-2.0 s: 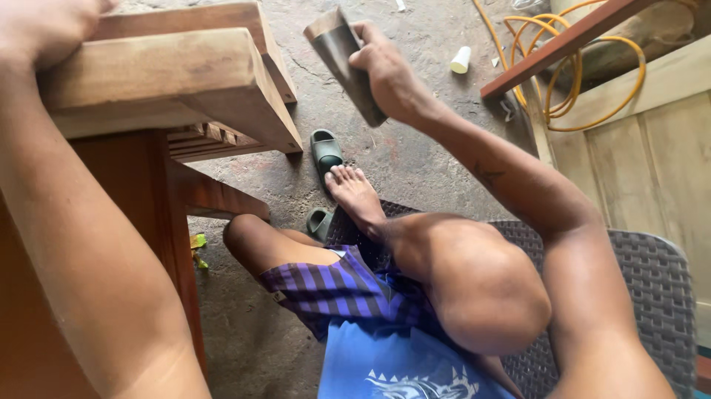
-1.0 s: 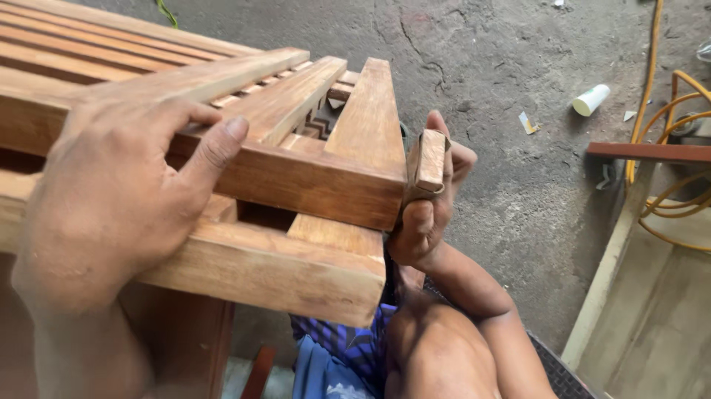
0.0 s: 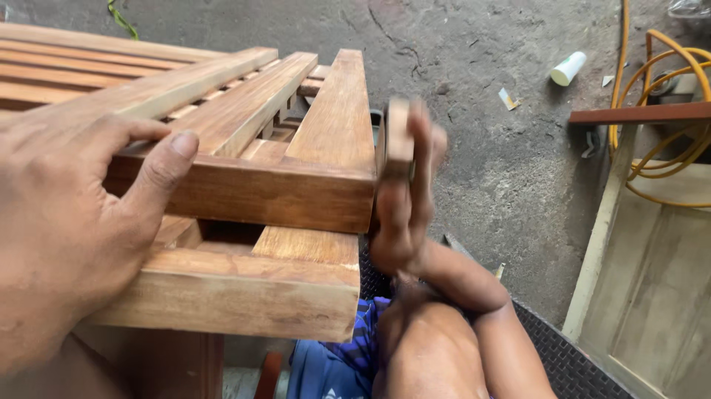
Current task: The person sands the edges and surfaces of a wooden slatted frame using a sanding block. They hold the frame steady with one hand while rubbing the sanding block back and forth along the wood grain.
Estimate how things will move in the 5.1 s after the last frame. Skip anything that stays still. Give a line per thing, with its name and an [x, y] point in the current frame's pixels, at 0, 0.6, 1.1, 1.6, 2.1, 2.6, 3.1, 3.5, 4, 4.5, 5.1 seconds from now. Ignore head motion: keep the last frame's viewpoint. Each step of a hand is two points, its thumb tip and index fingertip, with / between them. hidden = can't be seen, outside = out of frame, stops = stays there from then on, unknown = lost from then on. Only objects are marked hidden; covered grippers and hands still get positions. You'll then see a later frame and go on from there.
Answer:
wooden sanding block wrapped in sandpaper: [396, 153] [373, 164] [364, 124] [367, 101] [372, 175] [364, 170] [365, 101] [374, 199] [364, 105] [371, 130] [377, 119]
left hand: [195, 138]/[161, 133] [163, 138]/[148, 129] [143, 157]/[126, 159] [154, 170]/[127, 163] [154, 171]/[132, 163] [154, 164]/[138, 156] [145, 177]/[127, 169] [160, 167]/[138, 159] [150, 159]/[127, 155] [135, 160]/[120, 158] [167, 166]/[151, 164]
right hand: [395, 182]/[415, 110] [374, 167]/[398, 99] [362, 153]/[380, 95] [367, 121]/[386, 64] [367, 181]/[390, 116] [365, 202]/[379, 137] [369, 131]/[381, 76] [373, 230]/[385, 160] [367, 144]/[382, 85] [365, 153]/[383, 90] [370, 156]/[386, 84]

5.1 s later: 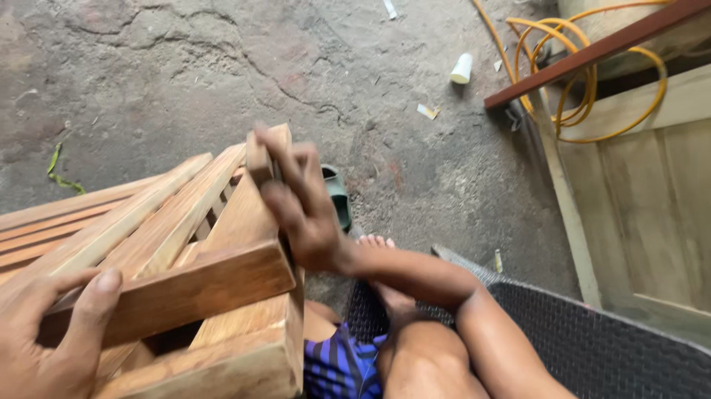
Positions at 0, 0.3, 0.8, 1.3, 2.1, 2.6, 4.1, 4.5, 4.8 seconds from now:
wooden sanding block wrapped in sandpaper: [263, 168] [289, 163] [287, 169] [289, 212] [275, 120] [282, 212] [319, 214] [317, 175] [310, 154]
left hand: [110, 275]/[100, 278] [129, 269]/[108, 268] [131, 261]/[98, 261] [125, 261]/[94, 264] [116, 264]/[92, 261] [97, 270]/[84, 267] [152, 256]/[108, 252] [155, 267]/[114, 272] [145, 262]/[114, 270]
right hand: [271, 200]/[258, 139] [303, 187]/[297, 138] [295, 188]/[290, 124] [292, 217]/[282, 142] [279, 123]/[277, 87] [298, 239]/[286, 176] [323, 194]/[325, 127] [328, 184]/[328, 133] [329, 170]/[327, 121]

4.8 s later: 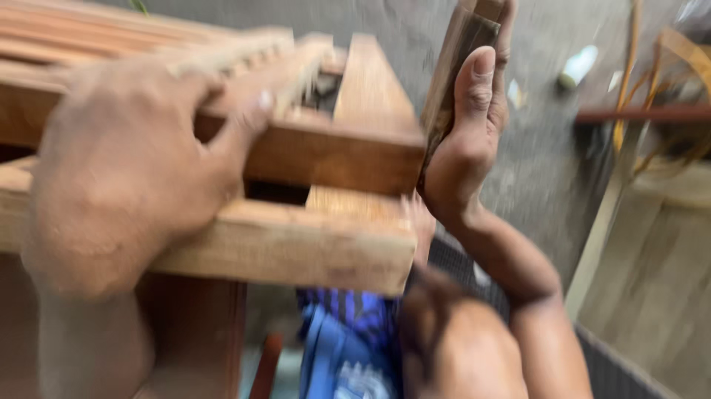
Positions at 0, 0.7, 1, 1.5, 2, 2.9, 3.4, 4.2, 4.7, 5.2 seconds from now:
wooden sanding block wrapped in sandpaper: [455, 78] [439, 138] [450, 110] [449, 126] [428, 123] [407, 167] [444, 107] [365, 106] [429, 159] [392, 115]
left hand: [252, 113]/[204, 111] [240, 86]/[181, 83] [234, 77]/[173, 71] [260, 121]/[216, 117] [253, 112]/[197, 108] [229, 110]/[182, 107] unknown
right hand: [476, 101]/[488, 49] [456, 148]/[463, 81] [473, 128]/[488, 53] [461, 156]/[476, 85] [445, 117]/[459, 49] [418, 149]/[439, 84] [397, 149]/[397, 93] [374, 145]/[377, 83] [423, 145]/[436, 94] [399, 101]/[410, 63]

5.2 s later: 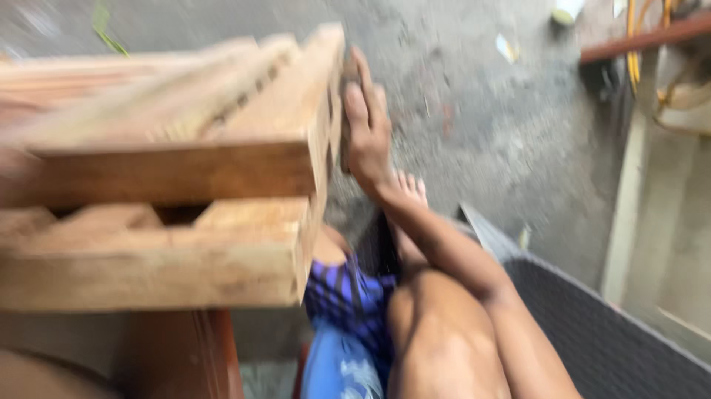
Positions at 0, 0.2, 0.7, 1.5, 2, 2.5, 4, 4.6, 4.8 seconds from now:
wooden sanding block wrapped in sandpaper: [349, 109] [354, 107] [401, 137] [384, 142] [344, 157] [347, 103] [369, 79] [420, 102] [415, 85]
left hand: [146, 219]/[85, 170] [289, 207]/[232, 119] [341, 125]/[313, 79] [329, 139]/[307, 121] [270, 174]/[253, 119] [260, 182]/[252, 140] [285, 179]/[269, 155] [365, 156]/[353, 180] [362, 127]/[348, 154]
right hand: [350, 94]/[354, 54] [357, 98]/[358, 63] [405, 118]/[406, 89] [389, 122]/[386, 93] [354, 170]/[355, 103] [350, 123]/[363, 65] [388, 87]/[408, 20] [368, 76]/[363, 21] [376, 65]/[371, 10]

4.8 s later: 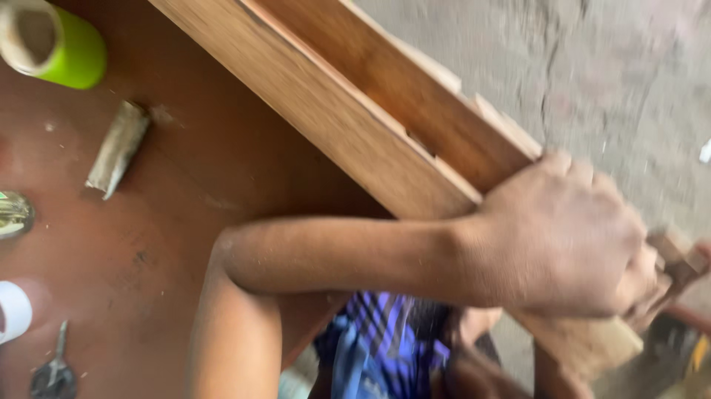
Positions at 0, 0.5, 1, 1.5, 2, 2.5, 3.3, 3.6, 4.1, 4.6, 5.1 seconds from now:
wooden sanding block wrapped in sandpaper: [675, 260] [682, 225] [672, 274] [663, 197] [656, 260] [638, 280] [660, 219] [661, 210] [648, 224] [644, 268] [667, 243]
left hand: [639, 264]/[571, 257] [648, 257]/[591, 246] [648, 271]/[585, 258] [628, 252]/[573, 238] [628, 269]/[570, 240] [558, 275]/[542, 237] [538, 262]/[561, 215] [535, 257]/[561, 209] [548, 258]/[567, 214] [555, 262]/[571, 218] [564, 262]/[573, 226]
right hand: [670, 226]/[681, 182] [663, 234]/[674, 192] [688, 254]/[703, 209] [701, 247]/outside [710, 264]/outside [656, 302]/[698, 259] [659, 246]/[690, 205] [655, 238]/[693, 193] [649, 247]/[684, 202] [665, 279]/[687, 227] [666, 275]/[691, 228]

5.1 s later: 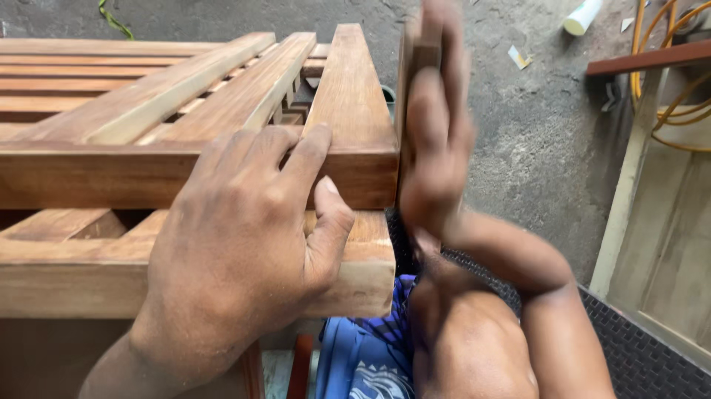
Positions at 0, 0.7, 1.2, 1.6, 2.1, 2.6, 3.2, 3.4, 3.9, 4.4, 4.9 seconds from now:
wooden sanding block wrapped in sandpaper: [417, 94] [404, 105] [375, 140] [375, 128] [378, 110] [378, 77] [385, 76] [393, 120] [391, 85] [384, 67] [404, 120]
left hand: [325, 192]/[319, 150] [316, 195]/[310, 140] [312, 182]/[310, 131] [320, 180]/[312, 130] [318, 181]/[307, 129] [318, 184]/[304, 131] [327, 183]/[313, 129] [328, 177]/[316, 122] [318, 185]/[306, 125] [316, 185]/[303, 127] [330, 191]/[314, 132]
right hand: [427, 126]/[431, 63] [408, 130]/[414, 74] [389, 151]/[395, 98] [389, 133]/[392, 80] [397, 126]/[402, 73] [389, 98]/[392, 44] [384, 80]/[388, 31] [405, 141]/[415, 85] [399, 111]/[401, 52] [389, 72]/[386, 22] [410, 121]/[411, 58]

